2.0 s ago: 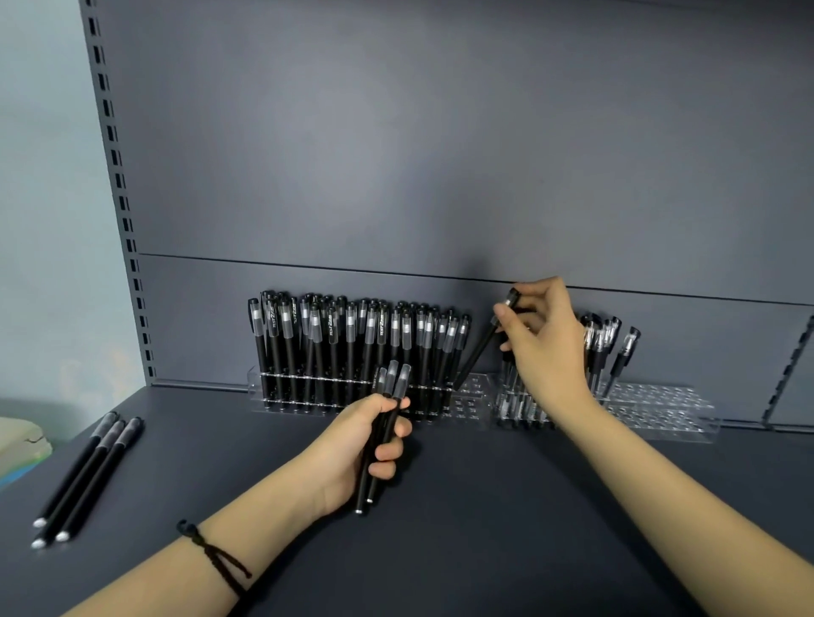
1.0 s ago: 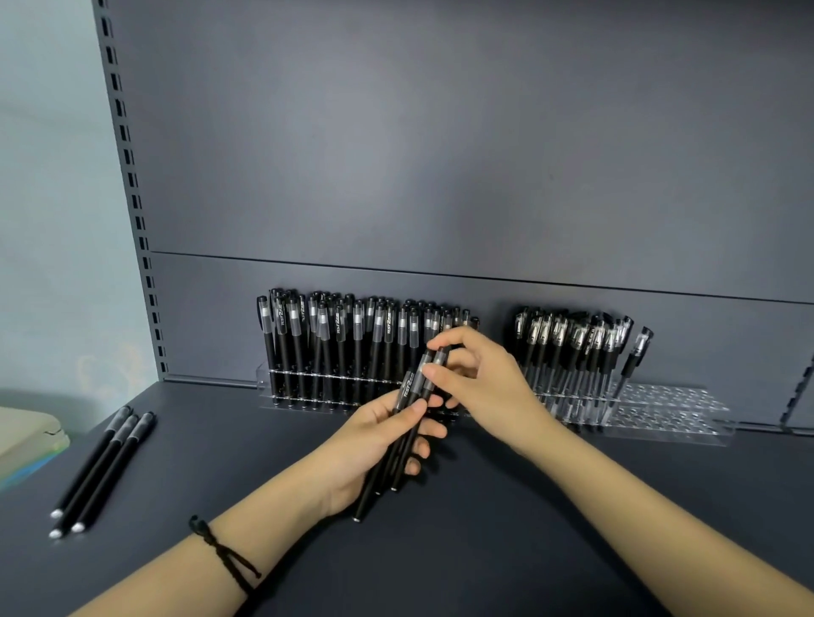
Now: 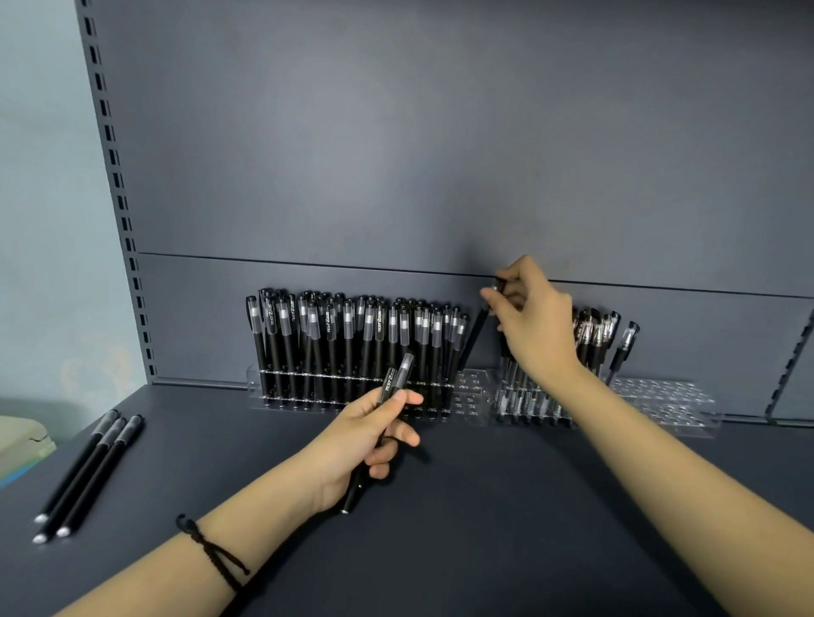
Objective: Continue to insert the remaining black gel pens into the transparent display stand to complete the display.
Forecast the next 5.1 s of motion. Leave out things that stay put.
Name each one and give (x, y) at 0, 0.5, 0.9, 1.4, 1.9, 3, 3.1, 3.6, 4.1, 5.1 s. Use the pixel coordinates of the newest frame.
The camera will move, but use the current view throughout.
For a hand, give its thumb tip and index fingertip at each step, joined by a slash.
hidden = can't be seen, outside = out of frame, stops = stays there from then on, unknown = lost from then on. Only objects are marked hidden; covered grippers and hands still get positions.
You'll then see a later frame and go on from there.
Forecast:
black gel pen: (478, 328) (460, 351) hidden hidden hidden hidden hidden hidden hidden hidden
black gel pen: (387, 415) (382, 411) (397, 405) (503, 324) (466, 354) hidden hidden hidden hidden hidden
black gel pen: (369, 441) (363, 438) (369, 432) (373, 441) (376, 444) (486, 340) (488, 339) (471, 355) (469, 363) (469, 363)
left hand: (405, 391)/(421, 399) (392, 389)/(402, 410) (408, 393)/(402, 397) (394, 387)/(416, 404) (395, 407)/(418, 411) (427, 453)/(423, 424) (430, 457)/(426, 425) (433, 461)/(426, 429) (433, 456)/(420, 429) (48, 457)/(75, 434)
right hand: (487, 287)/(497, 280) (465, 322)/(463, 304) (418, 361)/(423, 350) (527, 294)/(543, 266) (476, 325)/(469, 298) (503, 292)/(497, 283) (508, 292)/(504, 283) (485, 312)/(483, 291) (455, 382)/(469, 331) (132, 484)/(166, 476)

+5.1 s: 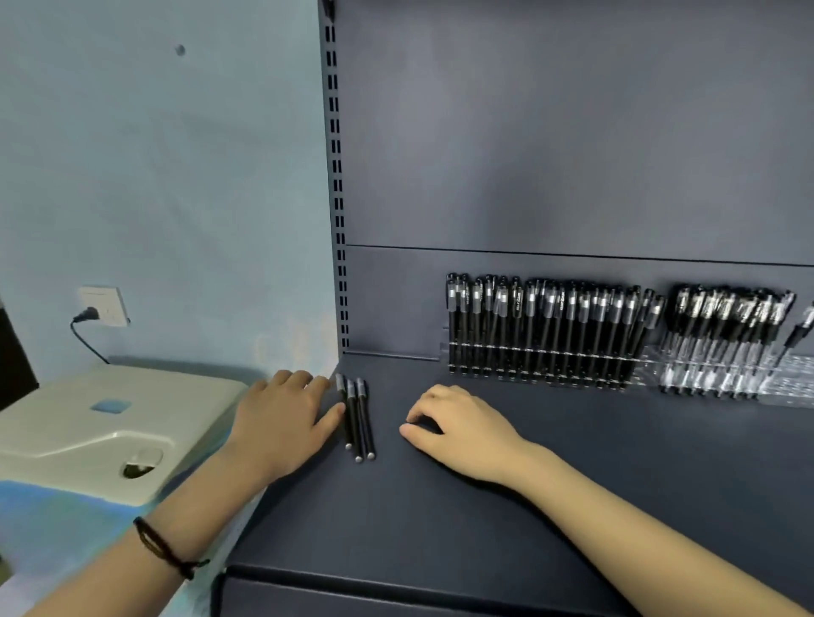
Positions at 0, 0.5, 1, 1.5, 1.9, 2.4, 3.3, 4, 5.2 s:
black gel pen: (365, 419) (383, 413) (426, 393) (424, 373) (417, 345) (430, 346) (563, 348) (690, 294) hidden
black gel pen: (355, 421) (377, 416) (441, 431) (425, 411) (419, 371) (421, 370) (550, 353) (611, 365) (627, 367)
black gel pen: (345, 411) (365, 408) (401, 401) (397, 372) (394, 333) (409, 366) (541, 352) (603, 373) (616, 378)
left hand: (343, 402)/(326, 388) (324, 396)/(320, 394) (388, 380)/(358, 401) (426, 335)/(450, 345) (415, 313)/(435, 317) (445, 332)/(447, 348) (572, 332)/(573, 349) (614, 343)/(628, 366) (630, 355)/(639, 362)
right hand: (400, 425)/(405, 422) (361, 423)/(381, 412) (400, 413)/(427, 414) (393, 378)/(400, 401) (402, 383)/(405, 404) (439, 278)/(417, 264) (575, 303)/(580, 290) (710, 269)/(725, 237) (637, 316)/(633, 315)

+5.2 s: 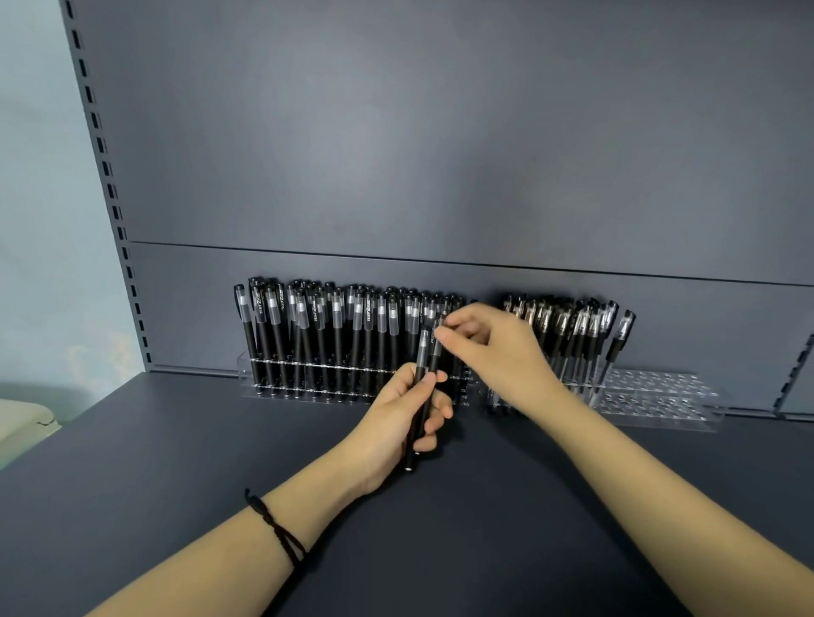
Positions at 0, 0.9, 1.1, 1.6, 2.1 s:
black gel pen: (426, 388) (483, 335) (472, 349) hidden hidden
black gel pen: (416, 401) (414, 413) (416, 412) (461, 359) (473, 346)
left hand: (433, 374)/(444, 381) (419, 378)/(435, 390) (423, 386)/(436, 390) (450, 406)/(439, 401) (462, 456)/(441, 421)
right hand: (438, 329)/(439, 328) (490, 305)/(492, 283) (470, 309)/(476, 282) (482, 306)/(488, 295) (479, 300)/(489, 290)

